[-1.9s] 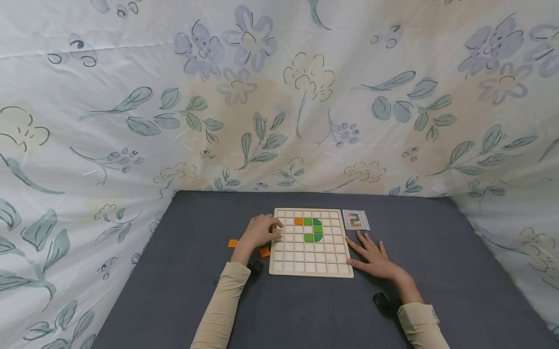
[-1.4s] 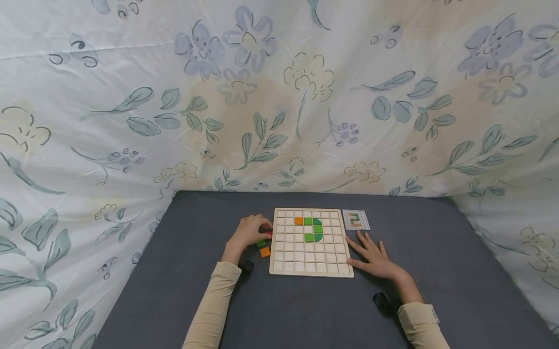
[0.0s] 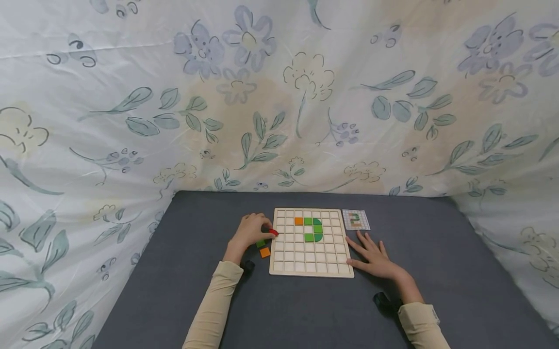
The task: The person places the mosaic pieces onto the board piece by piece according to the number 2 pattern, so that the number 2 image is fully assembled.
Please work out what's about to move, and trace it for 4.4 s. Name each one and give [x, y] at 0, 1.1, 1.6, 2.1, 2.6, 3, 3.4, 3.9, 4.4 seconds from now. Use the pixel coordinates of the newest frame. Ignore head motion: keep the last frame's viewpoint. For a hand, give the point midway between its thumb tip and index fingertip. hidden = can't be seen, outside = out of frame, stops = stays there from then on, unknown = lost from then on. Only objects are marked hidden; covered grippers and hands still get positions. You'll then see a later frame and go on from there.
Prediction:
red quarter-circle mosaic piece: [274, 233] [289, 234] [291, 234] [292, 236] [293, 235] [293, 236] [298, 236] stops
left hand: [275, 235] [292, 236] [294, 237] [292, 238] [291, 238] [292, 239] [295, 239] stops

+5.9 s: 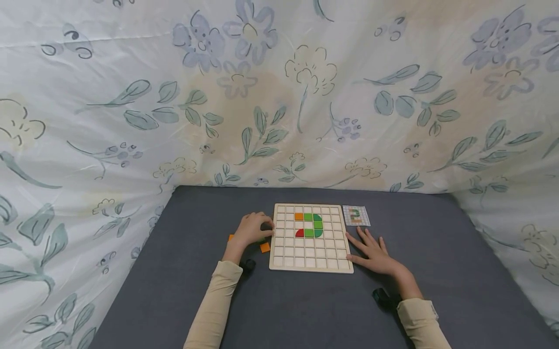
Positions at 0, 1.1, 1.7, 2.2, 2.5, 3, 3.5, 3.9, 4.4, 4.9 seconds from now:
green square mosaic piece: hidden [260, 238] [260, 236] [264, 235] [269, 236] [279, 239] [287, 240] [294, 241] [298, 241] [299, 242]
left hand: [275, 232] [260, 240] [258, 238] [263, 237] [269, 238] [279, 240] [287, 242] [294, 242] [298, 242] [299, 243]

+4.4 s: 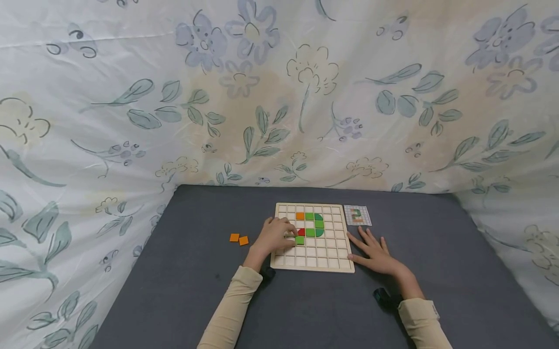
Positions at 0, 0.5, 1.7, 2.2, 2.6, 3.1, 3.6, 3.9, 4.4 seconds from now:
left hand: [300, 242] [301, 242] [282, 240] [269, 238] [257, 237] [247, 237] [240, 239] [235, 239] [234, 239]

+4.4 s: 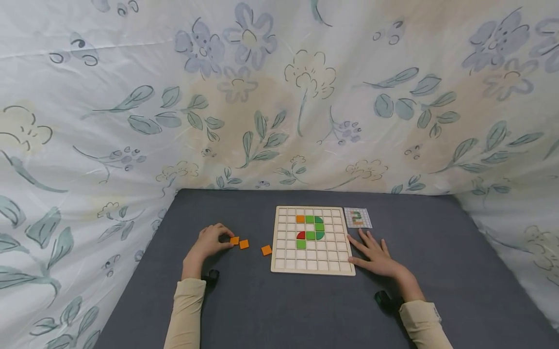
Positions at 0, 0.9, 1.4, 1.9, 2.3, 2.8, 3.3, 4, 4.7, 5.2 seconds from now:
orange square mosaic piece: [235, 240] [238, 237] [249, 237] [258, 237] [266, 238] [277, 239] [288, 243] [298, 250] stops
left hand: [235, 242] [238, 239] [249, 239] [258, 240] [266, 241] [279, 242] [289, 244] [300, 252] stops

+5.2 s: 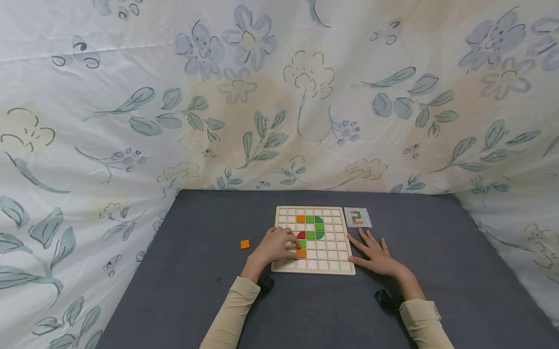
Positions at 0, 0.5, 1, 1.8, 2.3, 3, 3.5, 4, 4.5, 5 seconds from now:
orange square mosaic piece: [245, 244] [245, 244] [245, 244] [245, 244] [245, 244] [245, 244] [246, 244] [246, 243] [253, 243] [258, 244]
left hand: [302, 255] [302, 255] [293, 249] [272, 247] [258, 245] [246, 247] [244, 247] [246, 246] [251, 246] [257, 246]

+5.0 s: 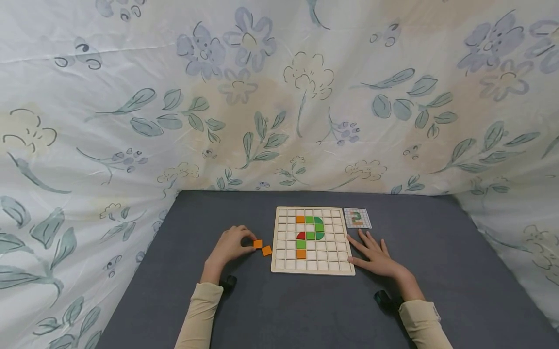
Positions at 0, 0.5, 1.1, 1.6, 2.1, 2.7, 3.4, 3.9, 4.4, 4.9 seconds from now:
orange square mosaic piece: [258, 244] [267, 244] [279, 245] [289, 248] [299, 249] [309, 253] stops
left hand: [257, 247] [266, 246] [279, 248] [289, 249] [299, 250] [309, 254] [313, 257] [309, 255] [297, 251] [283, 251]

